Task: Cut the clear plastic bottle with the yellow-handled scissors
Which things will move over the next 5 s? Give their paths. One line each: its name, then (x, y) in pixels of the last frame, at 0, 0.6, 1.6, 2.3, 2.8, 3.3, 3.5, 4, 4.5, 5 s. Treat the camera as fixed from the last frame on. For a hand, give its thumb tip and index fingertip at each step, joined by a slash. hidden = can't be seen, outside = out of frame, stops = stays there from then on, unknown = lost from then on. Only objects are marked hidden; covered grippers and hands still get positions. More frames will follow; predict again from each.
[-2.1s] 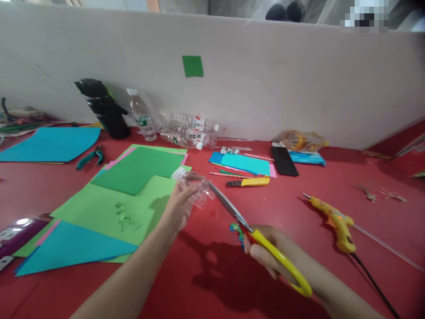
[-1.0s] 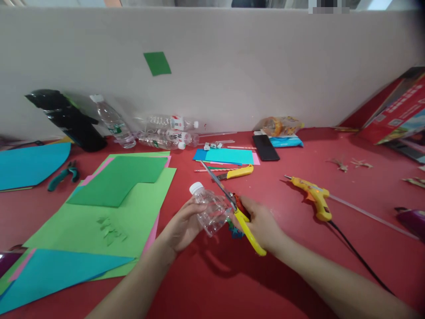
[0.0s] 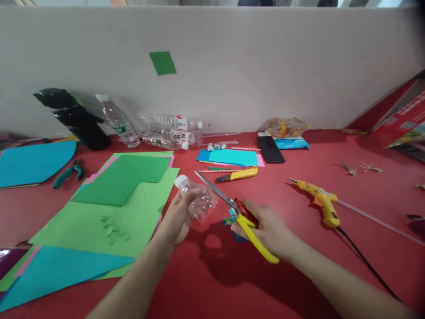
clear plastic bottle top with white cap: (197, 198) (176, 191) (182, 193) (185, 194) (187, 195) stops
yellow-handled scissors: (239, 215) (236, 233) (234, 234) (233, 237) stops
left hand: (200, 188)/(196, 188) (178, 180)/(181, 181) (186, 183)/(184, 184) (186, 185)/(183, 184) (188, 186)/(184, 185) (187, 186)/(184, 185) (191, 186)/(187, 185) (195, 187)/(192, 187) stops
right hand: (230, 225)/(246, 223) (229, 251)/(248, 249) (224, 247)/(246, 249) (226, 247)/(246, 251) (227, 247)/(245, 255) (225, 247)/(247, 252) (227, 247)/(245, 255) (225, 247)/(246, 255) (225, 245)/(245, 255) (225, 246)/(246, 258)

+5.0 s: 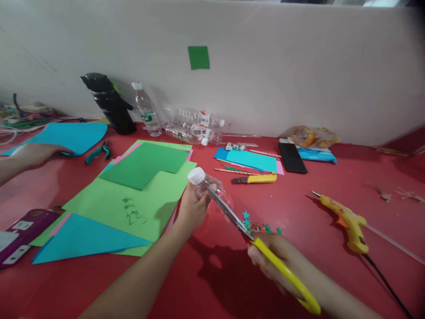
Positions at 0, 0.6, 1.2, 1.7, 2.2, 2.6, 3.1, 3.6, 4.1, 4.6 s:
clear plastic bottle top with white cap: (209, 191) (207, 188) (206, 186) (207, 188) (208, 188) (208, 188) (200, 183) (213, 193) (238, 217) (239, 212)
yellow-handled scissors: (253, 240) (258, 236) (256, 235) (254, 237) (255, 236) (255, 238) (255, 235) (256, 222) (263, 217) (262, 215)
left hand: (219, 184)/(213, 182) (213, 189)/(211, 181) (215, 188)/(212, 182) (214, 190)/(212, 182) (215, 190)/(212, 182) (215, 189)/(212, 182) (209, 179)/(202, 175) (217, 191)/(216, 182) (236, 219)/(245, 203) (239, 207)/(241, 197)
right hand: (245, 247)/(263, 264) (252, 238)/(261, 261) (250, 240)/(258, 260) (242, 245)/(260, 262) (245, 239)/(257, 260) (243, 244)/(261, 259) (245, 240)/(260, 256) (243, 229)/(259, 237) (250, 223)/(265, 230) (250, 223)/(259, 228)

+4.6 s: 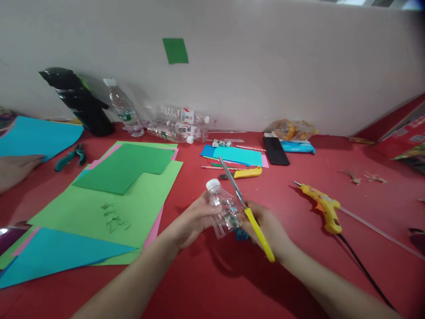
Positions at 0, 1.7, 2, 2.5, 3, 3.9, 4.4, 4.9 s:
clear plastic bottle top with white cap: (224, 209) (219, 213) (218, 208) (179, 184) (188, 187) (188, 188) (187, 187) (191, 187)
yellow-handled scissors: (246, 209) (237, 220) (238, 217) (241, 226) (236, 232) stops
left hand: (223, 205)/(226, 194) (224, 209)/(221, 200) (219, 200)/(216, 197) (186, 175)/(187, 175) (195, 178)/(191, 181) (195, 180)/(190, 182) (191, 181)/(186, 181) (190, 183)/(185, 180)
right hand: (236, 219)/(245, 222) (237, 224)/(247, 224) (231, 223)/(247, 225) (235, 244)/(247, 247) (226, 244)/(247, 249) stops

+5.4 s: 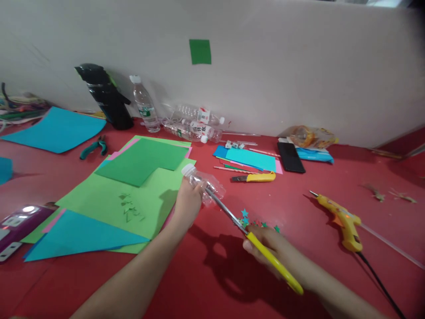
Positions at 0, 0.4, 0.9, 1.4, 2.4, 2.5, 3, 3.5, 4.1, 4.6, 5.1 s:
clear plastic bottle top with white cap: (205, 184) (205, 186) (205, 185) (210, 188) (212, 191) (212, 190) (211, 189) (212, 190) (211, 190) (217, 195) (224, 202)
yellow-handled scissors: (247, 234) (247, 234) (247, 236) (248, 236) (249, 235) (249, 236) (249, 236) (250, 234) (251, 234) (250, 233) (266, 211)
left hand: (203, 180)/(199, 177) (205, 181)/(202, 179) (205, 180)/(201, 178) (208, 185)/(205, 181) (212, 190)/(208, 183) (212, 191)/(206, 182) stops
right hand: (238, 242)/(259, 250) (238, 242)/(258, 252) (239, 241)/(258, 252) (242, 241)/(257, 253) (242, 243)/(254, 260) (242, 242)/(252, 259) (243, 243)/(257, 256) (243, 240)/(257, 257) (239, 242)/(261, 253) (242, 245)/(258, 257) (244, 225)/(259, 225)

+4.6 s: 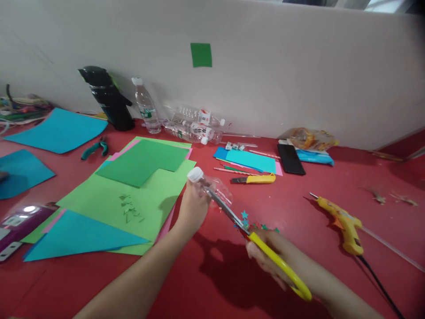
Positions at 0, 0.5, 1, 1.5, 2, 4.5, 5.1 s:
clear plastic bottle top with white cap: (217, 196) (224, 203) (239, 214) (238, 212) (237, 207) (231, 209) (196, 180)
yellow-handled scissors: (250, 235) (266, 213) (264, 220) (262, 214) (262, 207) (244, 221) (254, 237)
right hand: (241, 246)/(258, 259) (244, 227)/(259, 227) (254, 228)/(268, 231) (252, 227)/(260, 227) (247, 215)/(262, 220) (247, 231)/(260, 231) (246, 253)/(257, 252)

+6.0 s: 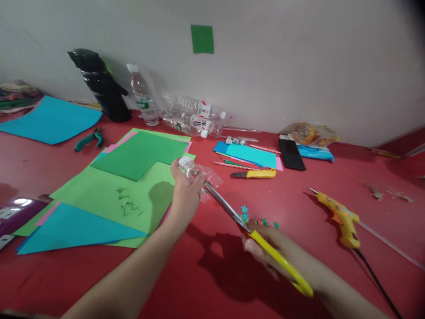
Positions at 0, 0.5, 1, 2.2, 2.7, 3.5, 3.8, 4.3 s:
clear plastic bottle top with white cap: (201, 177) (202, 178) (202, 178) (204, 178) (206, 180) (210, 182) stops
left hand: (208, 172)/(187, 159) (211, 174)/(189, 159) (209, 175)/(188, 160) (210, 171)/(190, 160) (210, 178)/(194, 161) (214, 180)/(199, 162) (211, 180)/(198, 161) (212, 185)/(201, 162)
right hand: (243, 242)/(256, 252) (244, 241)/(256, 253) (244, 241)/(255, 253) (244, 237)/(257, 250) (244, 237)/(256, 251) (245, 234)/(258, 250) (244, 236)/(257, 251) (248, 234)/(259, 254)

